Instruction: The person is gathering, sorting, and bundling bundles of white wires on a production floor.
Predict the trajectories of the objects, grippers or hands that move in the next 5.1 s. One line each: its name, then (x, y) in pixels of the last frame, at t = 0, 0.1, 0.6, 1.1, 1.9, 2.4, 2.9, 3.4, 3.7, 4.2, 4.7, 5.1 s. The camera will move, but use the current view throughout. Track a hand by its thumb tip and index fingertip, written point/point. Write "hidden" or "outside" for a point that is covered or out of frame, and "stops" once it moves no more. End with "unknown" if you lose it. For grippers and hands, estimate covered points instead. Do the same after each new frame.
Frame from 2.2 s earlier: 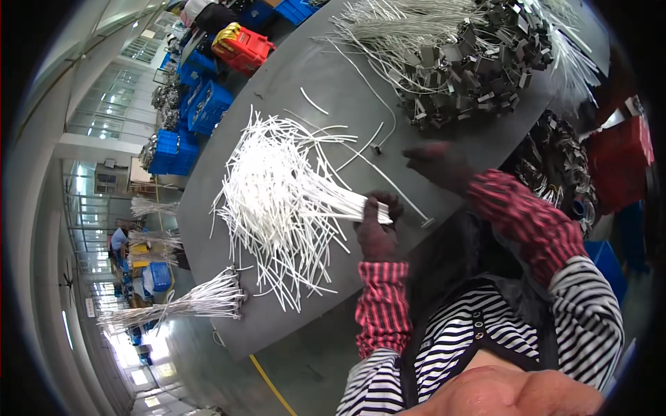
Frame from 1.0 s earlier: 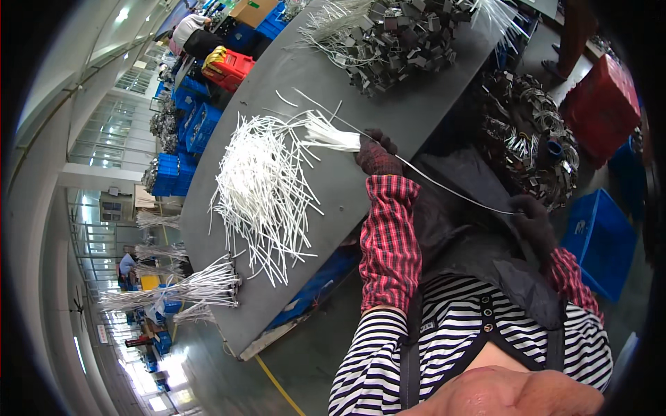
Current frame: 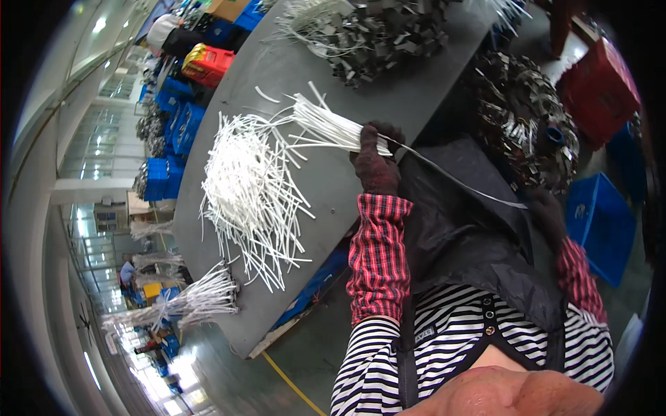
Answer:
bundle of white sleeves: (339, 129) (365, 129) (294, 176) (280, 146) (418, 71) (368, 110) (374, 111) (303, 141) (352, 108) (466, 114) (365, 118) (363, 116)
wire with metal end piece: (416, 154) (368, 122) (319, 94) (322, 102) stops
wire with metal end piece: hidden hidden hidden hidden (500, 133) (475, 166) (393, 113) (323, 96) stops
wire with metal end piece: hidden hidden hidden hidden hidden hidden hidden hidden (429, 11) (487, 114) (492, 166) (454, 150)
left hand: (368, 128)/(378, 126) (398, 133)/(412, 136) (326, 167)/(330, 166) (308, 146)/(312, 146) (454, 79)/(461, 85) (392, 105)/(404, 106) (407, 115)/(419, 115) (337, 145)/(335, 146) (389, 114)/(389, 111) (484, 123)/(494, 133) (393, 111)/(405, 110) (394, 113)/(405, 113)
right hand: (532, 202)/(529, 196) (493, 185)/(487, 174) (404, 150)/(403, 135) (423, 44)/(430, 23) (525, 192)/(519, 185) (563, 259)/(565, 251) (509, 184)/(511, 163) (450, 47)/(467, 29) (449, 62)/(444, 41) (546, 224)/(547, 211) (569, 264)/(570, 256) (550, 229)/(549, 220)

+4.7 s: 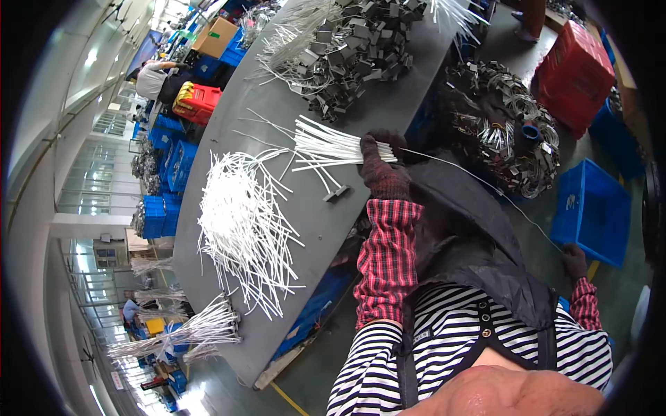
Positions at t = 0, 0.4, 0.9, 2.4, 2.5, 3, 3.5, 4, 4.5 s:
bundle of white sleeves: (339, 148) (336, 146) (300, 170) (363, 103) (376, 104) (337, 143) (375, 130) (303, 152) (382, 117)
wire with metal end piece: (473, 176) (432, 166) (436, 163) (305, 136) (305, 136) hidden hidden hidden hidden
wire with metal end piece: hidden hidden hidden (394, 99) (444, 146) (467, 170) (338, 107) hidden hidden
left hand: (364, 138)/(375, 135) (364, 140)/(376, 139) (315, 159)/(325, 152) (399, 108)/(410, 109) (408, 107)/(419, 109) (360, 133)/(368, 129) (404, 140)/(411, 139) (327, 154)/(331, 150) (413, 118)/(425, 121)
right hand: (565, 256)/(565, 248) (539, 226)/(537, 217) (547, 220)/(546, 211) (478, 211)/(476, 196) (525, 221)/(525, 208) (568, 248)/(568, 241) (456, 163)/(455, 142) (377, 70)/(377, 53) (487, 199)/(487, 193)

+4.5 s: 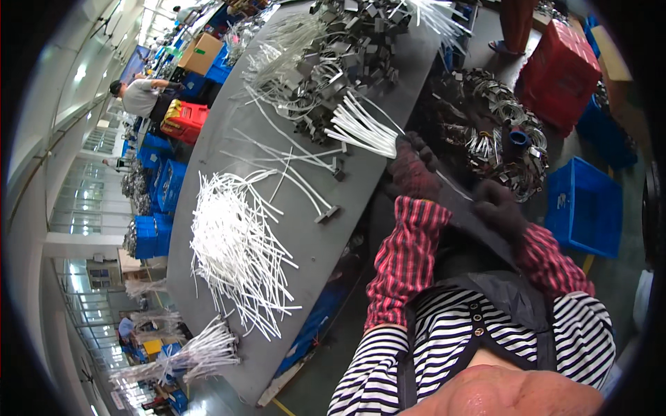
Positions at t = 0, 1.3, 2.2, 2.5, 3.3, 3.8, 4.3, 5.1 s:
bundle of white sleeves: (369, 135) (331, 218) (353, 126) (352, 147) (347, 166) (294, 180) (345, 133) (342, 159)
wire with metal end piece: (401, 130) (271, 213) hidden hidden hidden hidden hidden hidden
wire with metal end piece: hidden hidden (375, 108) (437, 174) (298, 145) hidden hidden hidden
wire with metal end piece: hidden hidden hidden hidden hidden hidden (413, 163) (405, 182)
left hand: (401, 135)/(413, 137) (358, 213)/(355, 206) (385, 132)/(394, 135) (376, 138)/(388, 138) (380, 165)/(389, 165) (323, 179)/(331, 178) (380, 127)/(390, 132) (373, 157)/(381, 154)
right hand: (478, 211)/(478, 204) (362, 204)/(350, 179) (431, 190)/(425, 180) (555, 244)/(557, 237) (420, 183)/(415, 156) (373, 108)/(357, 94) (495, 224)/(497, 218) (523, 219)/(521, 209)

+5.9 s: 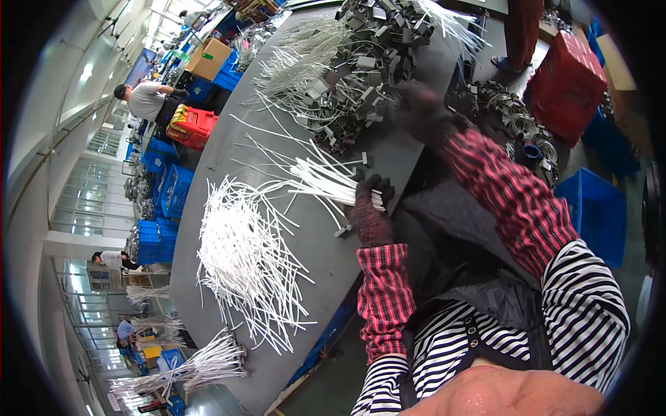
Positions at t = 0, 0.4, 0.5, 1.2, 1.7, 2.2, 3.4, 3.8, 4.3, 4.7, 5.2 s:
bundle of white sleeves: (333, 185) (378, 153) (378, 154) (359, 176) (329, 163) (373, 160) (367, 172) (323, 187) (378, 152) (364, 173) (373, 171)
wire with metal end piece: hidden (412, 148) (439, 186) (426, 194) hidden hidden hidden hidden hidden hidden hidden
wire with metal end piece: hidden hidden hidden hidden hidden (407, 121) (313, 150) hidden hidden hidden hidden
wire with metal end piece: hidden hidden hidden hidden hidden hidden hidden hidden (440, 187) (467, 210) (396, 174)
left hand: (372, 187)/(369, 177) (415, 150)/(421, 151) (410, 151)/(416, 151) (390, 172)/(398, 169) (350, 180)/(354, 184) (417, 170)/(410, 168) (406, 176)/(402, 170) (360, 187)/(357, 180) (407, 151)/(417, 150) (391, 165)/(400, 162) (405, 172)/(410, 169)
right hand: (396, 108)/(394, 89) (503, 238)/(502, 230) (539, 246)/(537, 237) (541, 248)/(541, 240) (390, 148)/(386, 116) (428, 192)/(421, 179) (432, 190)/(424, 167) (393, 117)/(385, 105) (505, 251)/(504, 241) (568, 267)/(569, 262) (496, 208)/(493, 190)

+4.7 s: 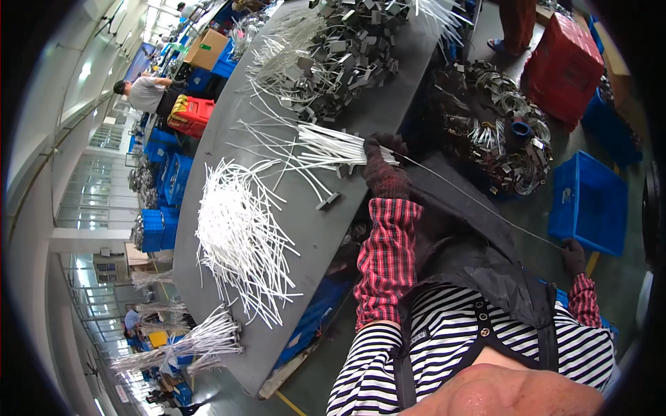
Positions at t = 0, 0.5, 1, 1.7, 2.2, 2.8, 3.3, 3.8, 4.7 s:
bundle of white sleeves: (341, 148) (350, 146) (293, 156) (356, 137) (340, 151) (296, 138) (358, 129) (339, 150) (331, 139)
wire with metal end piece: (458, 188) (379, 150) hidden hidden hidden hidden hidden hidden hidden
wire with metal end piece: hidden hidden hidden hidden hidden hidden (373, 106) (462, 184) (289, 124)
left hand: (367, 139)/(377, 136) (381, 145)/(388, 143) (322, 159)/(327, 162) (383, 129)/(393, 127) (365, 143)/(375, 140) (319, 147)/(326, 153) (392, 125)/(396, 124) (364, 138)/(375, 136) (363, 143)/(372, 147)
right hand: (563, 250)/(564, 245) (481, 183)/(478, 166) (368, 79)/(376, 53) (535, 234)/(535, 231) (550, 237)/(550, 231) (350, 98)/(344, 64) (433, 173)/(434, 158) (557, 246)/(557, 239) (378, 153)/(372, 119)

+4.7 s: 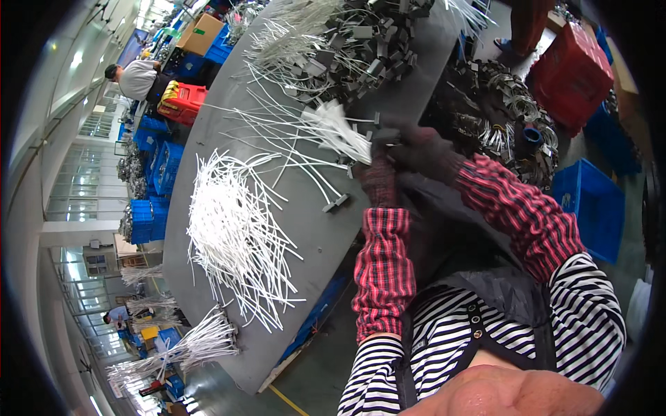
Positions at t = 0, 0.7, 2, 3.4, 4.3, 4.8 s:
bundle of white sleeves: (341, 135) (378, 126) (348, 188) (264, 206) (309, 158) (364, 129)
wire with metal end piece: hidden (394, 100) (463, 187) (360, 171) hidden hidden
wire with metal end piece: hidden hidden hidden hidden (369, 81) (453, 145)
left hand: (378, 141)/(386, 145) (408, 123)/(422, 121) (379, 171)/(392, 163) (269, 181)/(271, 173) (336, 154)/(345, 149) (395, 132)/(404, 132)
right hand: (395, 154)/(389, 117) (461, 202)/(458, 192) (545, 255)/(544, 249) (478, 199)/(474, 189) (399, 128)/(393, 120) (528, 241)/(528, 232)

